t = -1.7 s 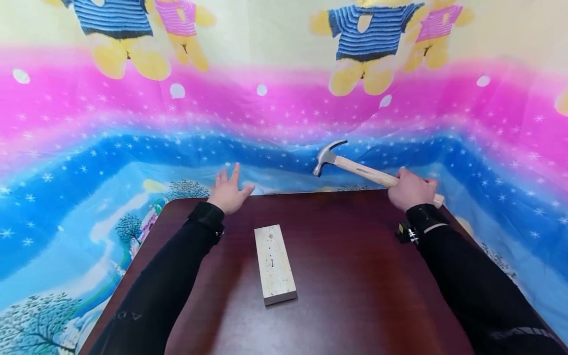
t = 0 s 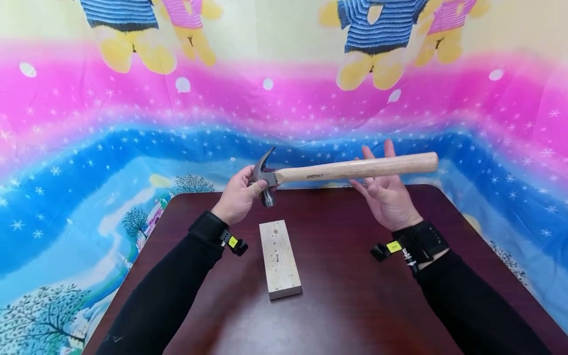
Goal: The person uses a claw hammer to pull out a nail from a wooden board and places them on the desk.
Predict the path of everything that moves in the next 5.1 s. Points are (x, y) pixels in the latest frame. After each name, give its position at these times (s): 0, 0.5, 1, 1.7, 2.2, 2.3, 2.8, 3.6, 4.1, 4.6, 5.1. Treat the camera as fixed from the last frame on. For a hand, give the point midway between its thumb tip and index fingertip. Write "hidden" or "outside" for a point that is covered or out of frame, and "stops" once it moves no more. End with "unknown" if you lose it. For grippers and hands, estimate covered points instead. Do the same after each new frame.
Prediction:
claw hammer with wooden handle: (335, 171) (349, 176) (355, 184) (312, 219) (296, 219) (293, 218) (283, 216) (293, 212) (297, 214) (310, 218) (354, 208)
light wooden board: (280, 258) (280, 258) (280, 258) (288, 252) (292, 253) (292, 253) (291, 255) (292, 252) (292, 254) stops
small metal nail: (277, 256) (277, 256) (277, 256) (277, 256) hidden hidden hidden hidden hidden hidden (300, 235)
left hand: (267, 176) (283, 189) (266, 225) (275, 247) (281, 248) (281, 248) (278, 247) (278, 248) (284, 249) stops
right hand: (376, 157) (394, 137) (381, 153) (288, 183) (261, 188) (258, 187) (248, 190) (263, 175) (272, 176) (291, 177) (362, 169)

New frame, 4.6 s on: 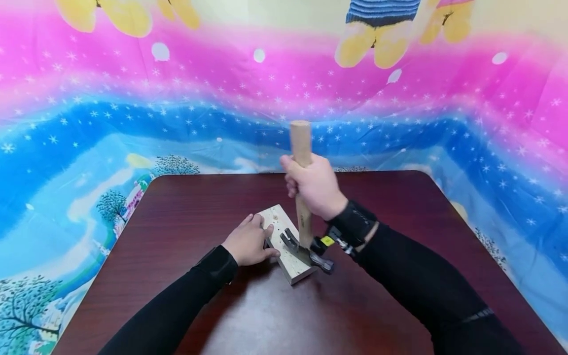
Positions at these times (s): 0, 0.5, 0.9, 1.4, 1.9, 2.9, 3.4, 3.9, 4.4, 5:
claw hammer with wooden handle: (304, 209) (356, 201) (381, 183) (391, 187) (391, 188) (387, 195) (374, 207) (374, 203) (380, 203) (383, 203)
light wooden board: (285, 244) (288, 246) (282, 247) (260, 257) (253, 270) stops
small metal nail: hidden (296, 231) (298, 216) (303, 220) (298, 222) (292, 226) (261, 192) (183, 229) (171, 296) (168, 314)
left hand: (277, 242) (276, 242) (268, 242) (267, 220) (300, 211) (298, 229) (263, 199) (186, 232) (174, 297) (176, 304)
right hand: (285, 164) (366, 159) (416, 138) (431, 145) (419, 156) (418, 160) (385, 166) (387, 161) (390, 158) (395, 159)

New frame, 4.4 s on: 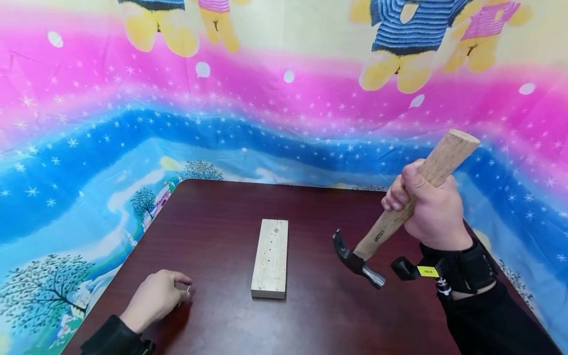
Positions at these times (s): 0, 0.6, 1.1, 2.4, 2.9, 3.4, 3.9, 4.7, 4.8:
claw hammer with wooden handle: (396, 217) (399, 217) (399, 217) (375, 217) (370, 217) (365, 216) (363, 216) (306, 203) (297, 205)
small metal nail: (189, 290) (184, 308) hidden hidden hidden (191, 297) (191, 297) hidden hidden
right hand: (407, 175) (413, 177) (413, 176) (380, 179) (378, 181) (370, 182) (362, 187) (374, 223) (378, 217)

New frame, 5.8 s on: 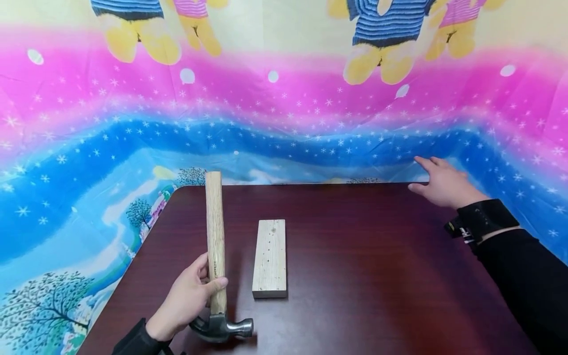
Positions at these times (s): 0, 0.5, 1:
claw hammer with wooden handle: (217, 258) (220, 272) (223, 281)
left hand: (225, 267) (228, 284) (230, 291)
right hand: (413, 169) (437, 162) (438, 167)

